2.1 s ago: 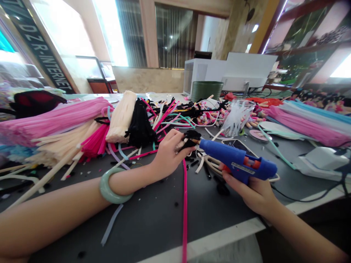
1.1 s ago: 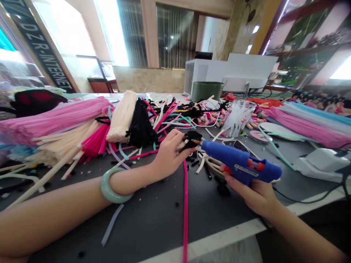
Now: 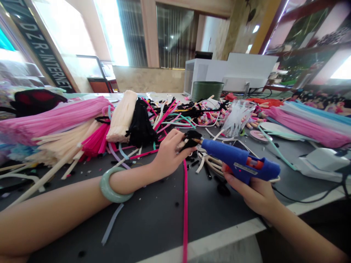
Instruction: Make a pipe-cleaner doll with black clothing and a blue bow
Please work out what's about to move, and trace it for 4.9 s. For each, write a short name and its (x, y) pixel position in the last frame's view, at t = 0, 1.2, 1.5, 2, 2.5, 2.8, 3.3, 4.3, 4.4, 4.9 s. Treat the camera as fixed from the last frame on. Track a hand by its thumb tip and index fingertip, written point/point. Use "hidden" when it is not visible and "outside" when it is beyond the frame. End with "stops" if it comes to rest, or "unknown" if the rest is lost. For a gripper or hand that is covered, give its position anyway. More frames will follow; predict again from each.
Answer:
right hand: (225, 175)/(221, 170) (226, 173)/(224, 174) (227, 173)/(225, 173) (227, 173)/(224, 172) (228, 171)/(226, 172) (228, 172)/(226, 174) (227, 176)/(227, 175) (224, 178)/(226, 183) stops

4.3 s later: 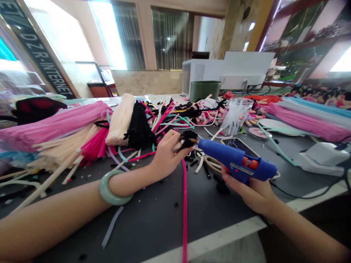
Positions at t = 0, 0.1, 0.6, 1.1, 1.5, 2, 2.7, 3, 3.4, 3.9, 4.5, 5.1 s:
blue hot glue gun: (240, 161) (238, 161) (240, 161) (242, 160) (244, 154) stops
right hand: (222, 176)/(224, 181) (222, 176)/(224, 181) (223, 176)/(224, 179) (223, 173)/(225, 176) (225, 171)/(222, 171) stops

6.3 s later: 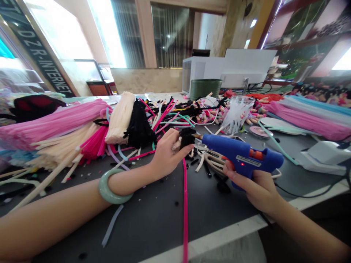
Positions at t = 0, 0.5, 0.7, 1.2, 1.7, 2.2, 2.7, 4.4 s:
blue hot glue gun: (245, 156) (244, 157) (243, 158) (242, 159) (241, 161) (239, 162) (243, 159) (277, 134)
black and cream pipe-cleaner doll: (186, 138) (186, 138) (186, 138) (187, 138) (188, 139) (188, 139) (186, 138) (180, 133)
left hand: (193, 144)/(188, 142) (193, 145)/(189, 142) (192, 145)/(189, 143) (193, 145)/(189, 143) (193, 146)/(188, 145) (193, 145)/(187, 146) (192, 144)/(188, 144) (188, 137)/(183, 137)
right hand: (226, 171)/(226, 174) (225, 172)/(227, 177) (225, 173)/(227, 177) (224, 174)/(227, 177) (222, 176)/(227, 181) (223, 177)/(225, 181) (225, 173)/(223, 168) (264, 149)/(275, 156)

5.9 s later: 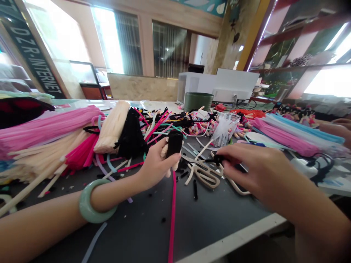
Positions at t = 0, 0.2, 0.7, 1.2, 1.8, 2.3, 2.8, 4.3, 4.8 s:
black and cream pipe-cleaner doll: (174, 146) (181, 159) (182, 174) (181, 170) (182, 170) (182, 170) (181, 171) (183, 174) (183, 175)
small black pipe-cleaner loop: (216, 159) (220, 143) (210, 150) (201, 154) (197, 156) (195, 156) (195, 158) (200, 164) (201, 167)
left hand: (182, 155)/(178, 149) (190, 169)/(189, 162) (189, 193)/(187, 184) (184, 183)/(182, 181) (183, 184)/(181, 181) (182, 184)/(180, 180) (179, 182)/(176, 181) stops
right hand: (226, 163)/(217, 161) (230, 145)/(221, 142) (218, 151)/(211, 141) (208, 156)/(202, 148) (205, 157)/(199, 154) (202, 159)/(197, 158) (200, 163)/(195, 163) (199, 168)/(198, 160) (199, 168)/(197, 165)

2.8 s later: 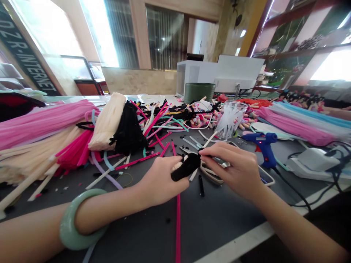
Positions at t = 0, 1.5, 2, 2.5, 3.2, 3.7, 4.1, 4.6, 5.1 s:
small black pipe-cleaner loop: (201, 152) (206, 158) (208, 162) (207, 162) (207, 162) (207, 162) (207, 162) (205, 157) (204, 155)
right hand: (207, 158)/(202, 157) (205, 163)/(204, 154) (205, 163)/(203, 160) (205, 164)/(203, 161) (204, 165)/(202, 161) (204, 165)/(203, 161) (204, 165)/(202, 161) (225, 154)/(214, 156) (227, 148)/(220, 151)

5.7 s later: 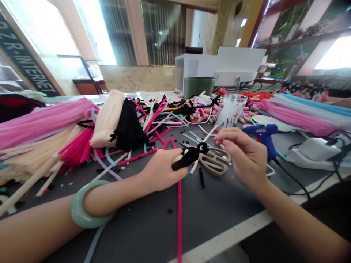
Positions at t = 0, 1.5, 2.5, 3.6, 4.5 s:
small black pipe-cleaner loop: (203, 148) (203, 148) (199, 141) stops
right hand: (225, 140)/(217, 141) (226, 141)/(223, 151) (223, 144)/(218, 152) (209, 152)/(208, 155) (210, 156)/(204, 159)

